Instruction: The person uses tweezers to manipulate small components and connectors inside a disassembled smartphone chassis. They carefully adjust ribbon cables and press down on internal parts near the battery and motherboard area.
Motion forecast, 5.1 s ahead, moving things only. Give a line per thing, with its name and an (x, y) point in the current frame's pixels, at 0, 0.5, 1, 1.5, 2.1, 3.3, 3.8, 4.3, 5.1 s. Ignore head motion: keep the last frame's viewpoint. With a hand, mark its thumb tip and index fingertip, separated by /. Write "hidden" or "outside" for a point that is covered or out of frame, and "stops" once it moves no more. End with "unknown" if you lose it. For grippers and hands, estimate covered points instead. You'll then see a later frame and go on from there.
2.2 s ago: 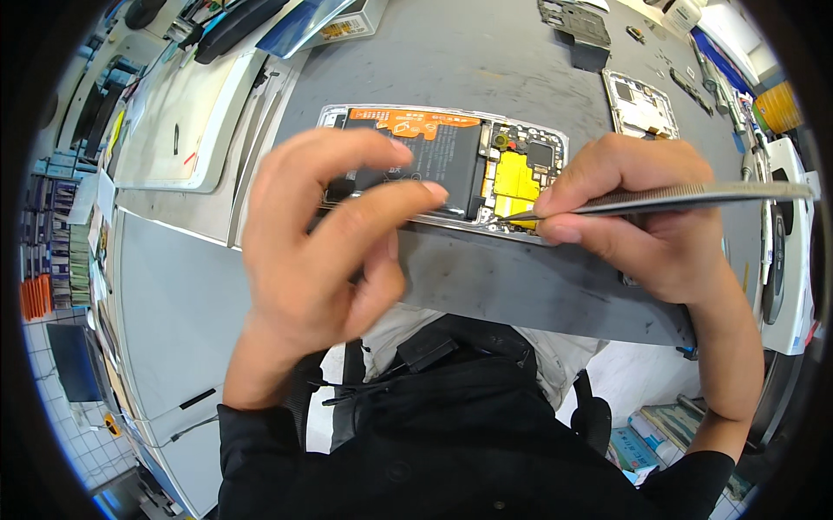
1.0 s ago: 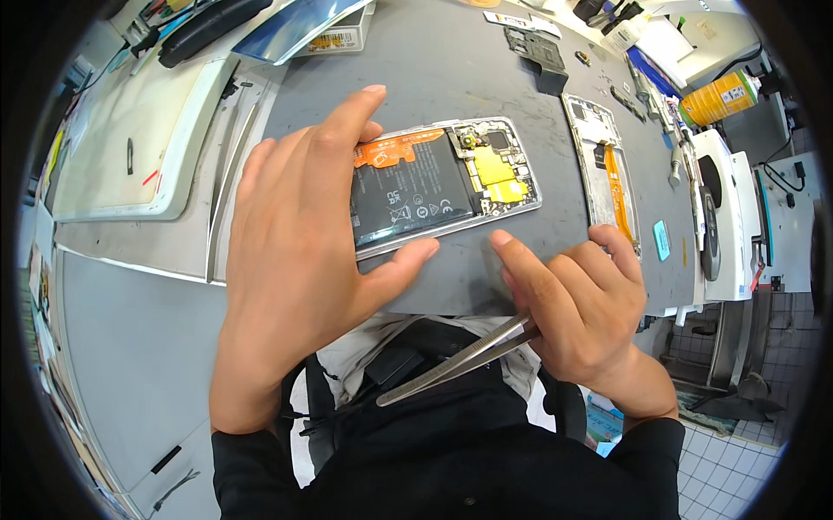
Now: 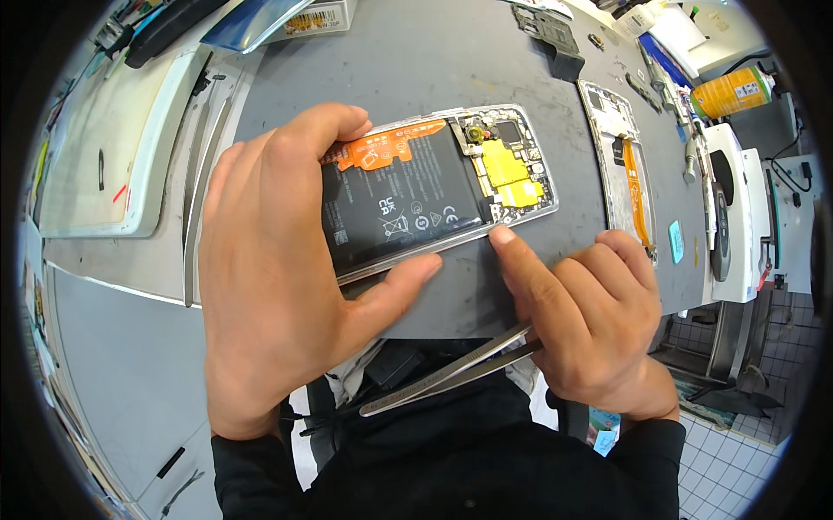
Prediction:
open smartphone chassis with battery: (414, 191) (412, 190) (410, 192) (409, 191) (408, 190) (408, 193) (409, 192) (412, 190) (393, 199)
metal tweezers: (482, 359) (483, 365) (481, 363) (477, 358) (465, 367) (452, 365) (444, 366) (420, 373) (389, 386)
left hand: (385, 252)/(354, 111) (383, 253)/(357, 124) (381, 255)/(353, 129) (381, 253)/(350, 130) (380, 250)/(349, 132) (387, 251)/(351, 145) (380, 248)/(353, 144) (375, 247)/(354, 147) (292, 202)/(309, 117)
right hand: (528, 284)/(511, 228) (531, 283)/(508, 225) (530, 287)/(504, 225) (540, 291)/(503, 223) (523, 288)/(494, 225) (514, 281)/(490, 227) (508, 292)/(487, 230) (479, 276)/(469, 235) (450, 286)/(436, 244)

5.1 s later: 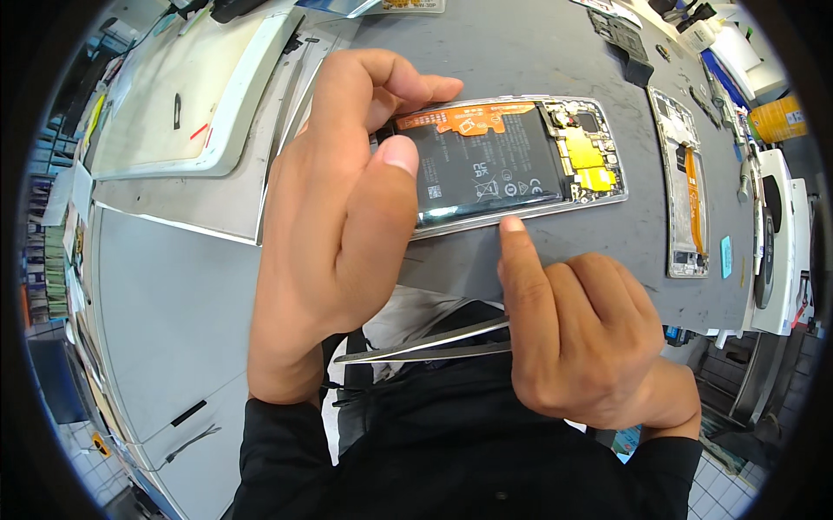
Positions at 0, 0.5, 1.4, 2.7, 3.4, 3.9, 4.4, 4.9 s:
open smartphone chassis with battery: (495, 161) (489, 163) (495, 165) (510, 137) (581, 196) stops
metal tweezers: (458, 343) (441, 350) (410, 357) (731, 221) (747, 216) stops
left hand: (403, 147)/(415, 82) (374, 115)/(397, 63) (388, 116)/(398, 63) (476, 212)/(452, 92) (555, 286)/(574, 195) (574, 314)/(571, 225) (582, 321)/(559, 231) (580, 313)/(563, 231)
right hand: (523, 261)/(518, 216) (506, 272)/(490, 220) (461, 288)/(452, 238) (727, 246)/(747, 214) (706, 236)/(708, 198) (643, 204)/(622, 147) (644, 214)/(620, 149) (637, 219)/(620, 157)

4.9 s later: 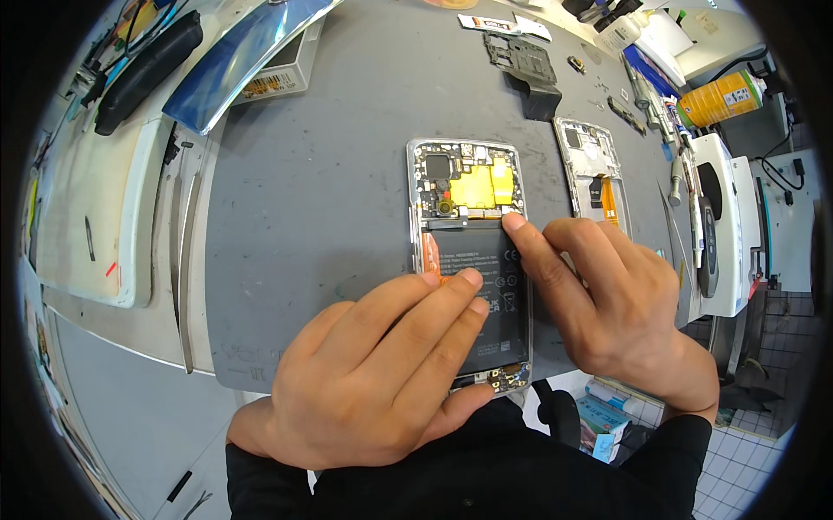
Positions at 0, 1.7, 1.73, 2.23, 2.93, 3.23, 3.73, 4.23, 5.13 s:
left hand: (487, 383)/(459, 308) (479, 381)/(462, 311) (479, 381)/(462, 311) (469, 378)/(467, 313) unknown
right hand: (544, 271)/(517, 214) (569, 238)/(512, 197) (570, 238)/(513, 196) (537, 252)/(476, 203) (539, 248)/(479, 204) (538, 248)/(482, 203) (546, 253)/(482, 202) (543, 261)/(482, 208) (539, 251)/(481, 205)

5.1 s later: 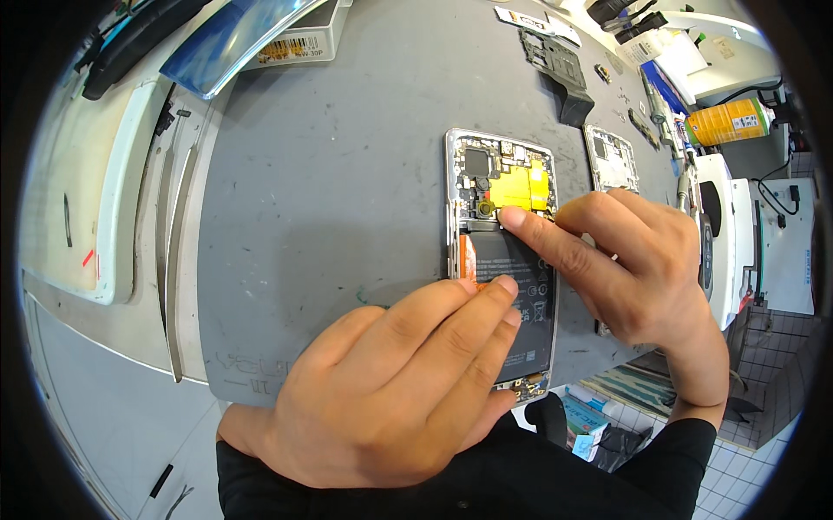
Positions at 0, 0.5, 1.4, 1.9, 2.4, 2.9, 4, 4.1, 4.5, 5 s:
open smartphone chassis with battery: (502, 264) (499, 266) (497, 268) (499, 270) (490, 273) (483, 268) (500, 271) stops
small camera module: (601, 73) (601, 73) (601, 73) (601, 73) (601, 73) (601, 73) (473, 157) stops
left hand: (488, 389)/(493, 321) (477, 389)/(491, 322) (469, 387)/(493, 319) (471, 383)/(493, 316) (462, 378)/(487, 316) (443, 357)/(480, 307) (468, 373)/(495, 317) stops
right hand: (561, 258)/(513, 207) (556, 262)/(512, 215) (555, 265)/(512, 212) (551, 263)/(508, 211) (510, 266)/(491, 225) (618, 93)/(623, 81) (491, 171)/(497, 138) (492, 174)/(498, 141) (498, 171)/(509, 133) (504, 168)/(517, 150)

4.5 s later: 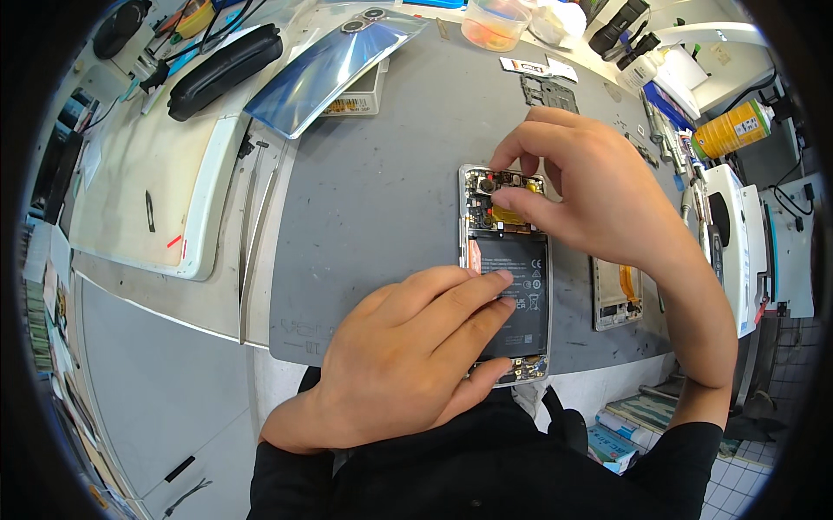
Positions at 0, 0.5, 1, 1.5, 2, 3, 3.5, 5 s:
left hand: (483, 361)/(502, 310) (484, 361)/(503, 307) (488, 363)/(502, 308) (488, 363)/(497, 308) (486, 364)/(497, 307) (487, 365)/(497, 307) (486, 363)/(500, 304) (458, 295)/(471, 210)
right hand: (505, 195)/(512, 165) (510, 193)/(520, 178) (509, 193)/(515, 180) (519, 196)/(502, 180) (542, 200)/(505, 183) (527, 224)/(528, 216) (541, 214)/(503, 178) (551, 216)/(501, 181)

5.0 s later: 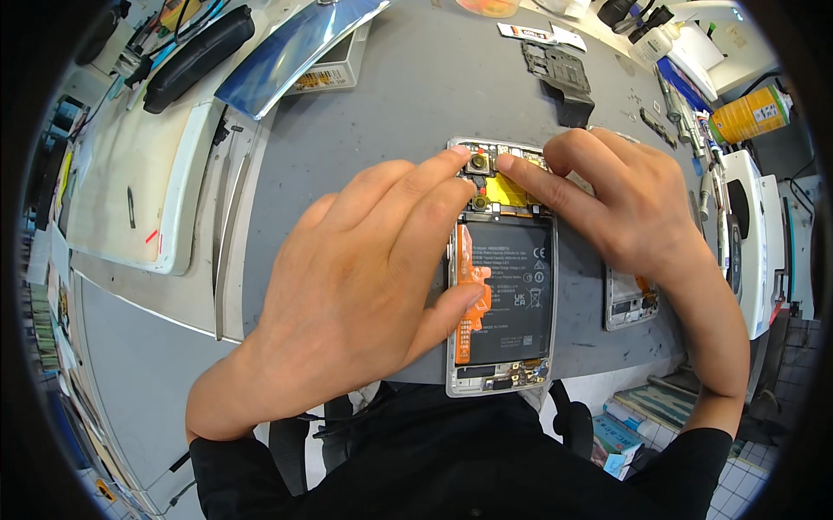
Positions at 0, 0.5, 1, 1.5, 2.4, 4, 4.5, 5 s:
open smartphone chassis with battery: (504, 266) (502, 266) (502, 268) (502, 265) (501, 266) hidden hidden (575, 212)
right hand: (558, 197)/(499, 157) (560, 174)/(503, 150) (553, 182)/(500, 151) (558, 196)/(499, 152) (553, 187)/(501, 157) unknown

